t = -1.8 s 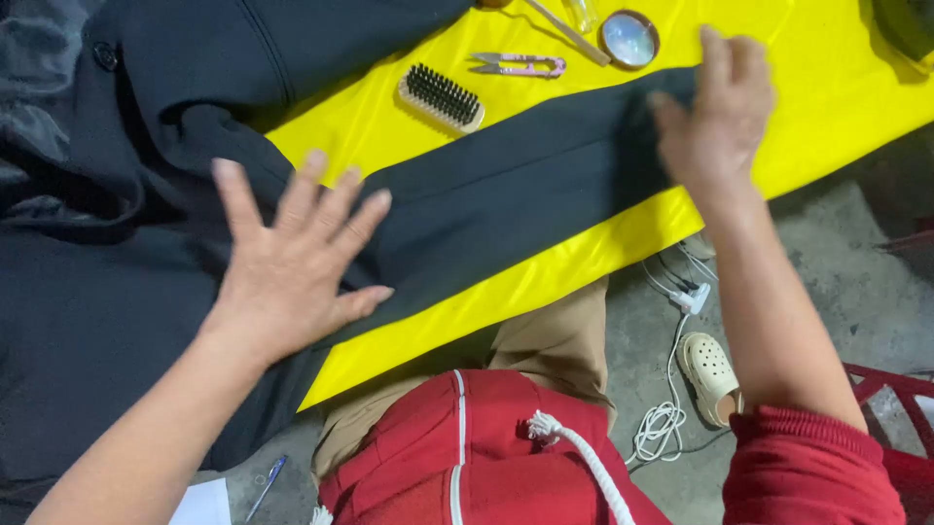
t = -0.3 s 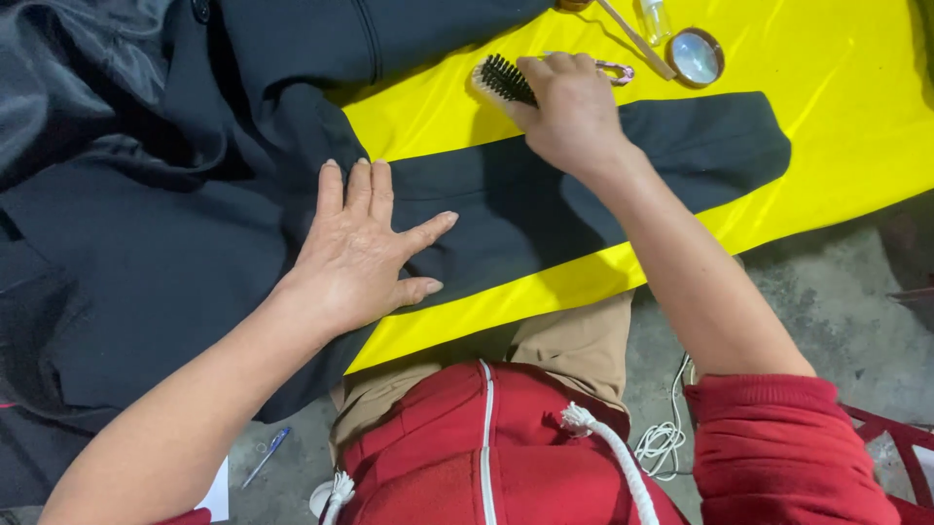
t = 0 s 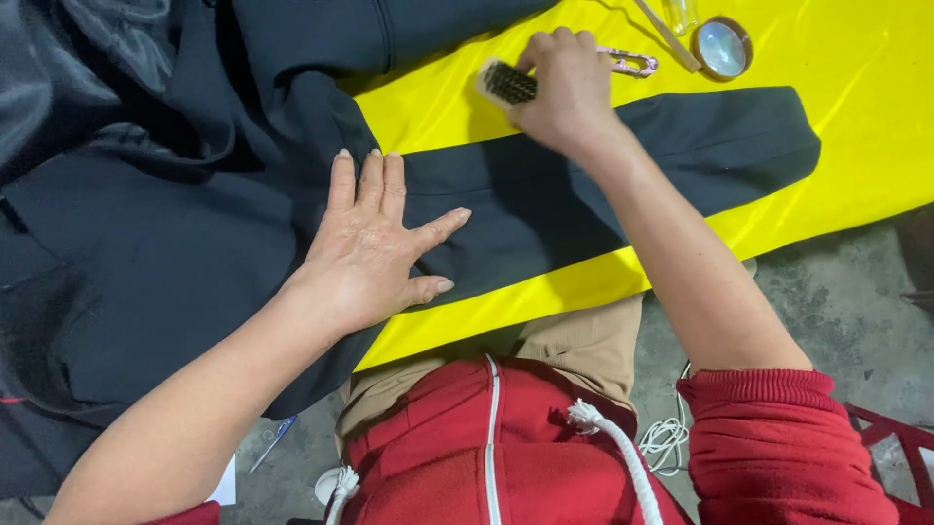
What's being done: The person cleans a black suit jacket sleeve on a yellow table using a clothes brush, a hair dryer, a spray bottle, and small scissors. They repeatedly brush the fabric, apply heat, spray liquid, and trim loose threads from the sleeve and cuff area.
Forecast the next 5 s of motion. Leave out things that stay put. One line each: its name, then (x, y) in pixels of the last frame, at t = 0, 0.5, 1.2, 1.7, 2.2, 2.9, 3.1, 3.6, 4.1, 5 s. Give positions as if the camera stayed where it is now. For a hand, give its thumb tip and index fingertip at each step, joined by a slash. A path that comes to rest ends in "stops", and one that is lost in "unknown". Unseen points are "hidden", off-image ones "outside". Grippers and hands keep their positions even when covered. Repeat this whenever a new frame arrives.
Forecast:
wooden clothes brush: (511, 85) (502, 174) (481, 165) (483, 141) (402, 138) (400, 124) (407, 122) (385, 111) (476, 141) (432, 82)
left hand: (451, 282)/(467, 208) (450, 281)/(468, 216) (444, 284)/(469, 221) (410, 291)/(419, 203) (406, 300)/(417, 213) (403, 289)/(413, 217) (400, 287)/(416, 223) (400, 289)/(413, 221) (409, 295)/(414, 209) (403, 298)/(414, 214)
right hand: (509, 106)/(522, 71) (481, 211)/(475, 136) (475, 196)/(459, 156) (471, 163)/(451, 119) (409, 155)/(380, 150) (396, 146)/(377, 120) (404, 137)/(389, 122) (388, 133)/(358, 120) (466, 154)/(461, 118) (434, 106)/(417, 83)

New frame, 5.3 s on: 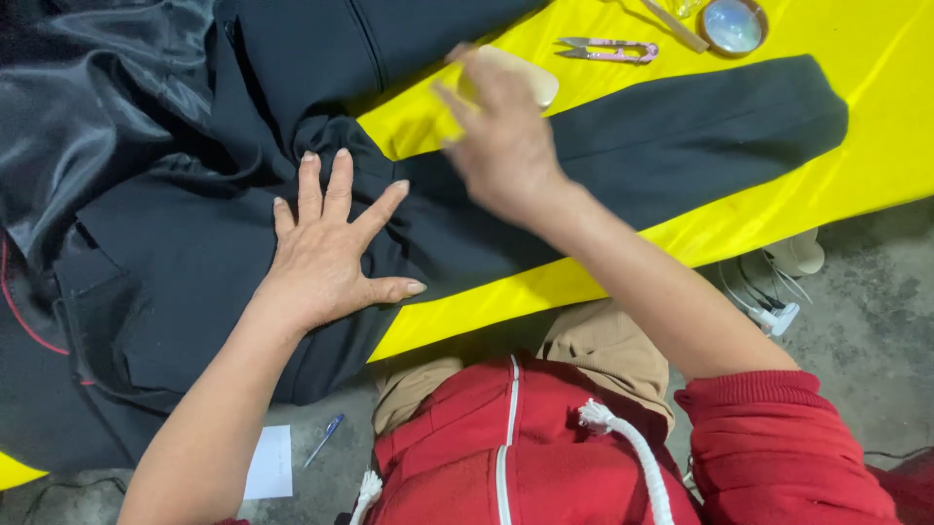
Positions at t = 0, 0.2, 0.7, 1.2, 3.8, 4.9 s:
left hand: (418, 286)/(402, 182) (414, 287)/(414, 200) (421, 285)/(426, 202) (420, 288)/(425, 208) (435, 327)/(410, 220) (464, 312)/(441, 200)
right hand: (448, 134)/(438, 88) (435, 239)/(414, 185) (548, 199)/(562, 135) (523, 187)/(544, 137) unknown

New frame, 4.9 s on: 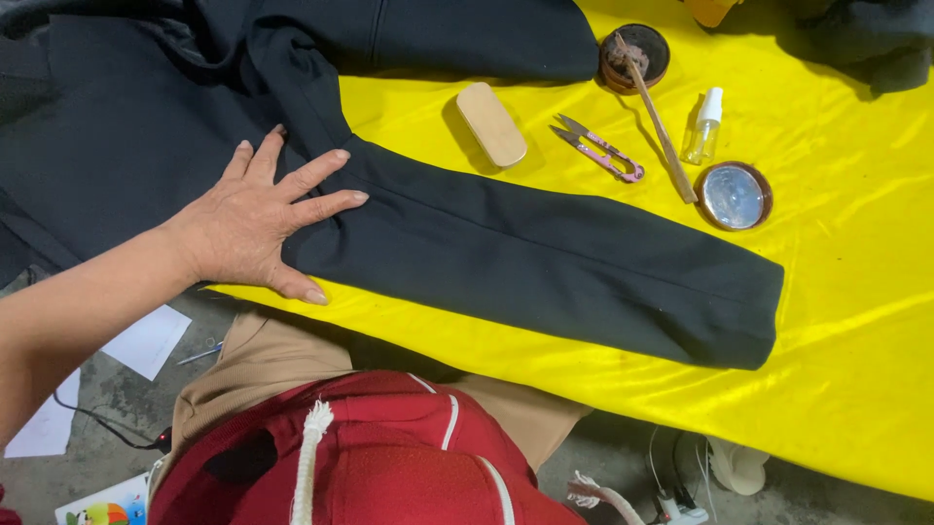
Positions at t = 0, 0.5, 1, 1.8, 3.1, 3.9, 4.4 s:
black and gold hair dryer: hidden outside outside (640, 166) (612, 197) (801, 309) (861, 363)
left hand: (320, 304)/(360, 195) (327, 276)/(376, 181) unknown

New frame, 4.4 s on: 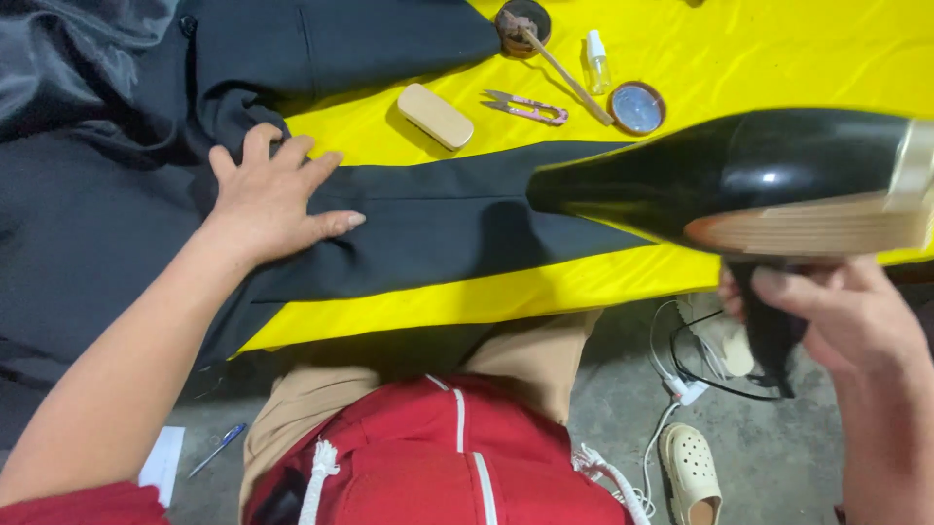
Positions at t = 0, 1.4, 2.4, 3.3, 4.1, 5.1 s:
wooden clothes brush: (435, 117) (435, 117) (436, 162) (712, 192) (528, 161) (692, 153)
black and gold hair dryer: (766, 187) hidden hidden (862, 147) stops
left hand: (363, 216)/(342, 156) (320, 220)/(298, 126) (322, 224)/(296, 122) (339, 207)/(310, 166) (397, 284)/(427, 214) (369, 281)/(396, 213)
right hand: (765, 274)/(741, 251) (784, 70)/(798, 68) (420, 189)/(412, 157) (706, 174)/(703, 182) (520, 184)/(520, 156) (667, 152)/(680, 143)

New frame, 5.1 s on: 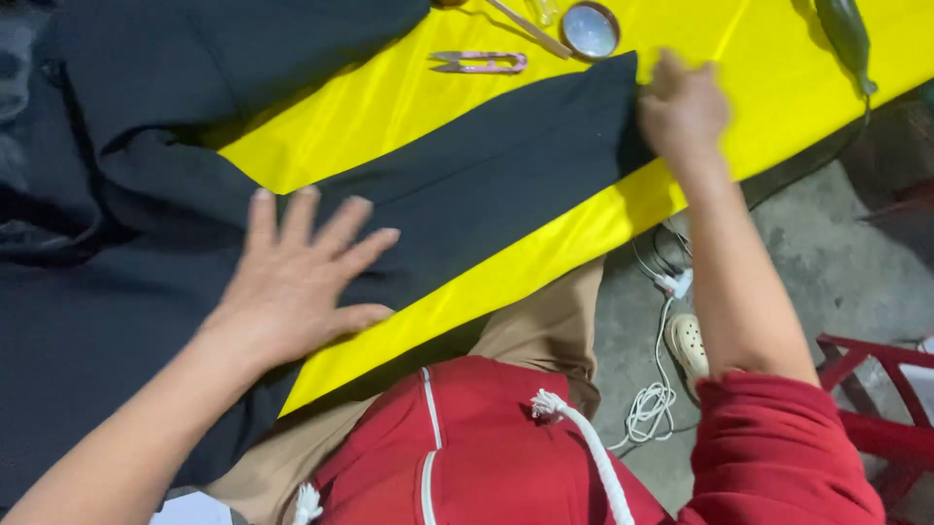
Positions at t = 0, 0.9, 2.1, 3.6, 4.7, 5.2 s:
wooden clothes brush: (668, 80) (592, 92) (683, 37) stops
wooden stick with cloth swab tip: (522, 25) (522, 25) outside (449, 225) (553, 182) (685, 136)
left hand: (382, 312)/(385, 232) (357, 334)/(365, 254) (355, 342)/(351, 240) (357, 347)/(355, 248) (348, 356)/(358, 253) (350, 358)/(360, 251)
right hand: (637, 83)/(647, 69) (564, 80)/(572, 75) (444, 4)/outside (426, 210)/(385, 202) (520, 173)/(480, 157) (653, 95)/(644, 85)

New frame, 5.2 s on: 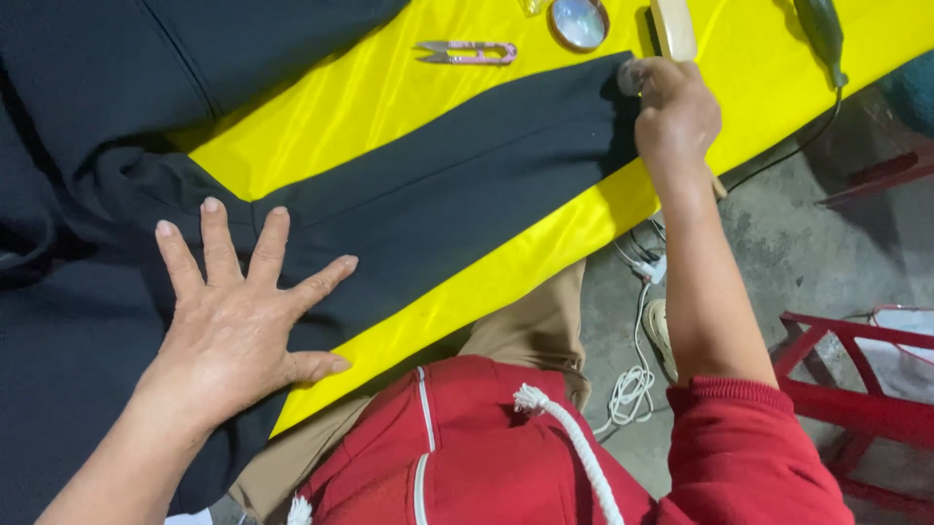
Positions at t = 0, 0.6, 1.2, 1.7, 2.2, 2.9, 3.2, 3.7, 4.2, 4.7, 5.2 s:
wooden stick with cloth swab tip: (671, 131) (594, 173) (696, 130) (670, 70) outside outside outside outside outside outside hidden
small clear spray bottle: (534, 7) (534, 7) (534, 7) (534, 7) (534, 7) (534, 7) (534, 7) outside (368, 199) (308, 232) (524, 159)
left hand: (343, 370)/(350, 259) (345, 370)/(350, 260) (346, 370)/(349, 260) (348, 367)/(350, 264) (351, 367)/(349, 263) (350, 363)/(353, 260) (351, 360)/(354, 260) (348, 364)/(350, 262) (330, 359)/(314, 243) (332, 357)/(314, 259) (400, 344)/(370, 229)
right hand: (643, 90)/(632, 80) (558, 139)/(528, 131) (666, 93)/(635, 77) (623, 19)/(606, 6) outside (620, 101)/(634, 80) (545, 95)/(560, 101) (532, 14)/outside (398, 214)/(368, 144) (318, 229)/(292, 199) (505, 162)/(489, 124)

